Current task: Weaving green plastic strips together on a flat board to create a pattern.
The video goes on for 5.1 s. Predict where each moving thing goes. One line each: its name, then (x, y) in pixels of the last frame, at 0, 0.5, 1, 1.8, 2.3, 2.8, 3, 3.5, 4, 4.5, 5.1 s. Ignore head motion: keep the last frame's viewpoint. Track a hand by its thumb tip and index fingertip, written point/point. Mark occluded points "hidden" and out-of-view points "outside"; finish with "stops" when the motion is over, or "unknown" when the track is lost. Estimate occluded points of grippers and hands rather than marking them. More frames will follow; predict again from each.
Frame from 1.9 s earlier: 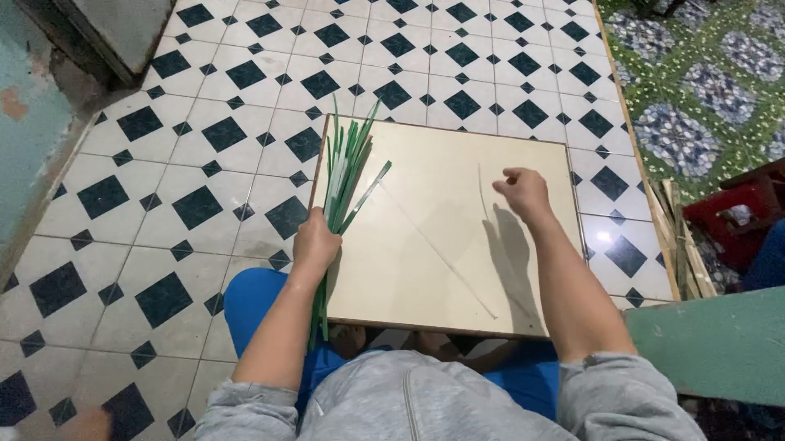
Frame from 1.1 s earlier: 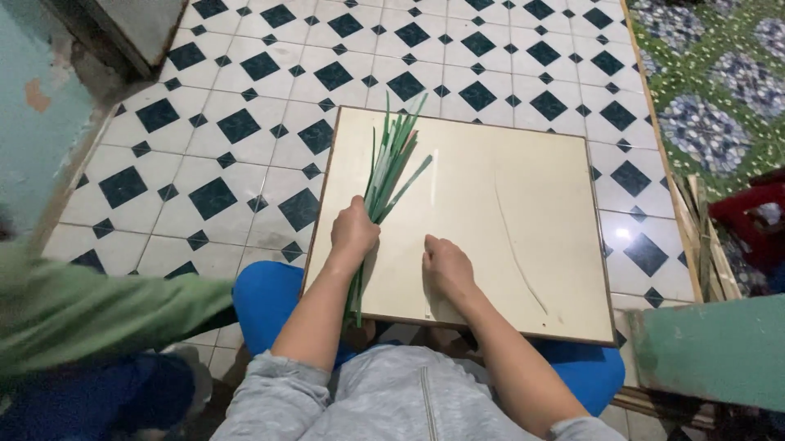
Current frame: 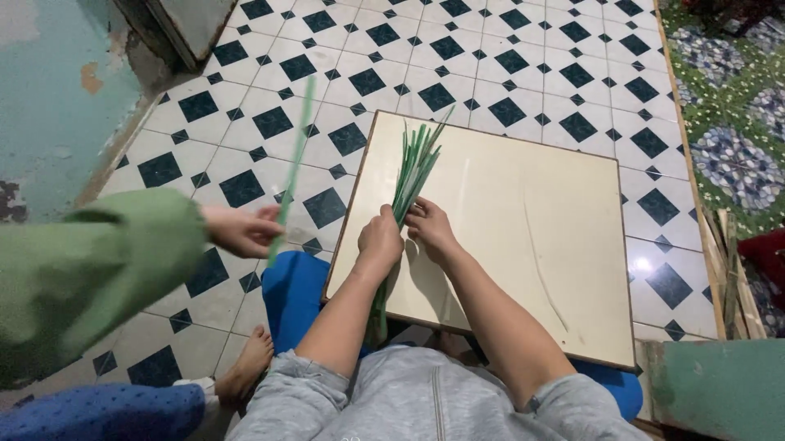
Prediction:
bundle of green plastic strips: (397, 220) (402, 213) (398, 208) (386, 225) (391, 172) (390, 202) (378, 231) stops
left hand: (393, 237)/(388, 220) (390, 231)/(381, 211) (393, 217)/(375, 210) (393, 227)/(380, 201) (408, 187)/(401, 162) (408, 220)/(400, 210) (395, 234)/(390, 232) (397, 234)/(399, 238) (395, 227)/(401, 237) (393, 223)/(400, 240) (403, 244)/(399, 247)
right hand: (400, 219)/(410, 200) (365, 219)/(354, 213) (357, 212)/(349, 202) (419, 250)/(420, 232) (363, 247)/(370, 234) (367, 270)/(375, 257) (412, 247)/(420, 233) (393, 173)/(398, 163) (401, 171)/(404, 159) (383, 182)/(413, 148) (402, 177)/(414, 164)

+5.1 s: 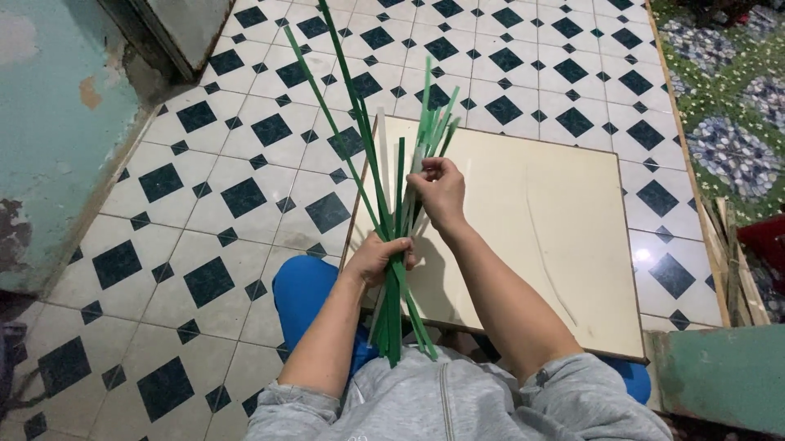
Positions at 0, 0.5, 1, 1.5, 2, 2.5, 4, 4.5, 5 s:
bundle of green plastic strips: (395, 233) (394, 232) (395, 230) (397, 229) (395, 232) (395, 234) (384, 216) (392, 217) (386, 230)
white plastic strip: (413, 184) (414, 207) (421, 220) (420, 216) (417, 220) (417, 219) (523, 234) (428, 242) (423, 242)
left hand: (414, 245)/(411, 248) (414, 238)/(406, 236) (417, 241)/(409, 237) (419, 244)/(409, 238) (417, 248)/(408, 233) (413, 254)/(407, 227) (402, 230)/(369, 200) (394, 225)/(381, 218) (388, 219)/(372, 203)
right hand: (411, 179)/(422, 165) (415, 181)/(417, 182) (421, 167)/(427, 165) (421, 168)/(424, 162) (427, 180)/(422, 180) (435, 175)/(434, 177) (512, 214)/(519, 200) (415, 228)/(415, 219) (412, 225)/(407, 218)

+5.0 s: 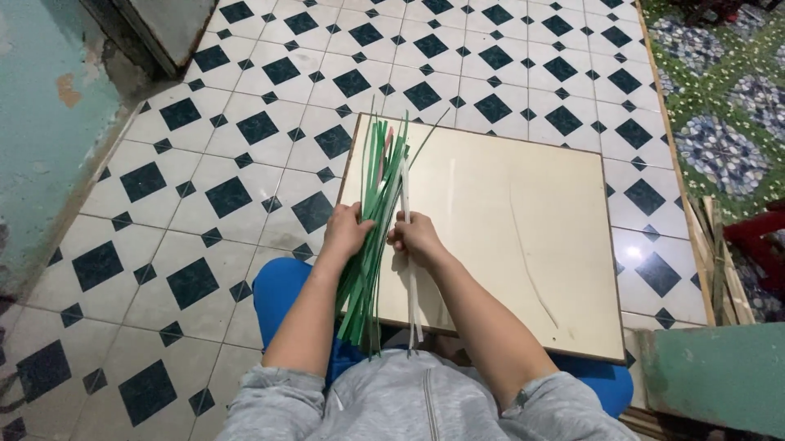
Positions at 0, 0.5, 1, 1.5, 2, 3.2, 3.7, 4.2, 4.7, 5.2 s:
white plastic strip: (449, 230) (449, 230) (449, 230) (449, 230) (449, 230) (479, 246) (492, 250) (511, 241) stops
white plastic strip: (410, 245) (412, 248) (411, 252) (412, 253) (406, 250) (462, 244) (455, 241) (479, 245) (474, 236) (471, 238)
white plastic strip: hidden hidden hidden hidden hidden (447, 236) (437, 232) (436, 232) (427, 230) (427, 230)
left hand: (373, 222)/(357, 206) (350, 224)/(349, 218) (360, 225)/(356, 213) (350, 237)/(356, 229) (395, 243)/(364, 214) (465, 291)/(470, 267) (464, 286)/(462, 261) (486, 306)/(482, 264) (477, 300)/(473, 259) (504, 320)/(505, 282)
right hand: (398, 228)/(393, 220) (401, 230)/(398, 220) (400, 231)/(399, 222) (400, 232)/(399, 223) (394, 229)/(389, 224) (481, 265)/(484, 253) (489, 270)/(486, 268) (521, 273)/(523, 264) (530, 286)/(528, 280) (537, 285)/(539, 271)

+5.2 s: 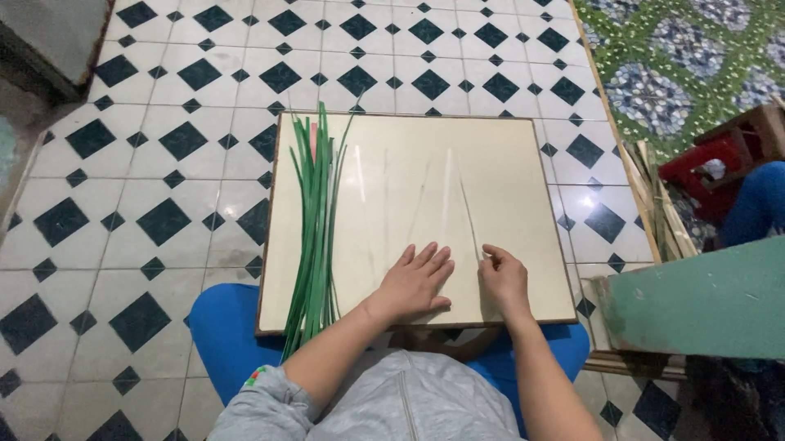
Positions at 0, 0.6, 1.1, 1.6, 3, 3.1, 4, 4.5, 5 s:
left hand: (455, 305)/(453, 265) (450, 289)/(445, 249) (434, 277)/(426, 239) (451, 295)/(451, 252) (379, 286)/(376, 226) (387, 291)/(391, 233) (450, 314)/(459, 263) (452, 314)/(457, 261) (414, 282)/(398, 235)
right hand: (485, 261)/(486, 247) (476, 248)/(471, 235) (467, 269)/(463, 242) (458, 261)/(460, 229) (409, 292)/(406, 224) (425, 282)/(428, 219) (462, 295)/(468, 240) (462, 285)/(466, 242) (453, 272)/(460, 238)

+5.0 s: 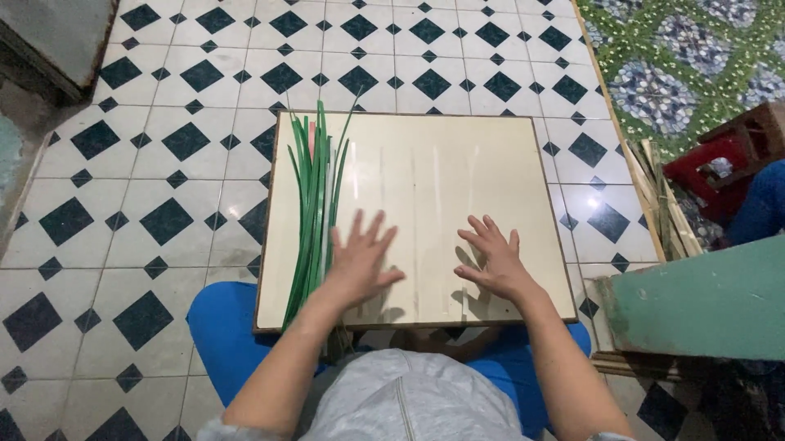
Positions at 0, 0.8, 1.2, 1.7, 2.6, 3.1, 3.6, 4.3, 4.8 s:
bundle of green plastic strips: (315, 220) (315, 220) (311, 228) (300, 228) (297, 229) (297, 230) (301, 232) stops
left hand: (410, 278)/(395, 231) (276, 260)/(271, 250) (337, 248)/(299, 212) (308, 238)/(288, 207) (303, 233)/(271, 203) (289, 241)/(287, 228) (297, 245)/(286, 224) (291, 248)/(279, 231) (299, 250)/(284, 229)
right hand: (450, 269)/(458, 234) (420, 262)/(418, 252) (340, 265)/(338, 254) (439, 247)/(442, 233) (468, 255)/(469, 242) (453, 241)/(454, 230) (303, 256)/(315, 258) (289, 259)/(308, 265) (307, 253)/(320, 260)

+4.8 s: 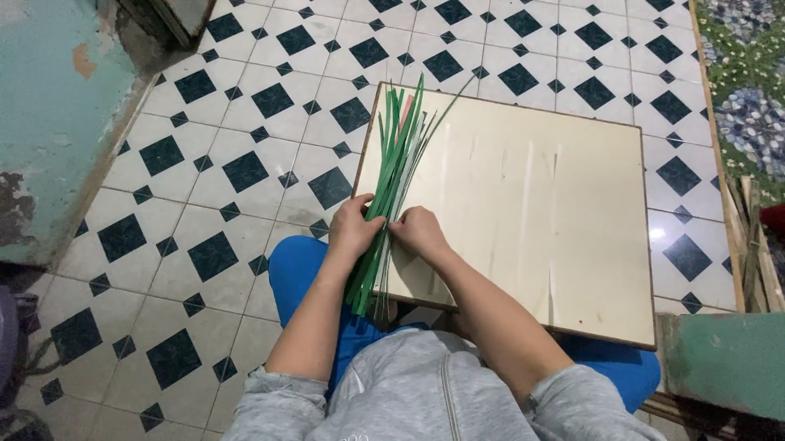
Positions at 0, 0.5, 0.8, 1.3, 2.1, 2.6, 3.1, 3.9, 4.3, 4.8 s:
dark green plastic strip: hidden hidden hidden hidden hidden hidden hidden (387, 255) (386, 245) (666, 207)
left hand: (384, 219)/(371, 196) (368, 215)/(366, 199) (372, 217)/(366, 198) (393, 218)/(371, 197) (384, 221)/(371, 193) (387, 230)/(372, 189) (389, 231)/(374, 188) (392, 244)/(384, 191) (392, 232)/(382, 189) (394, 218)/(374, 184)
right hand: (390, 224)/(400, 233) (374, 221)/(391, 230) (387, 220)/(391, 229) (396, 222)/(397, 229) (405, 220)/(405, 228) (406, 221)/(410, 222) (402, 219)/(406, 217) (383, 314)/(386, 315) (369, 314)/(376, 315) outside

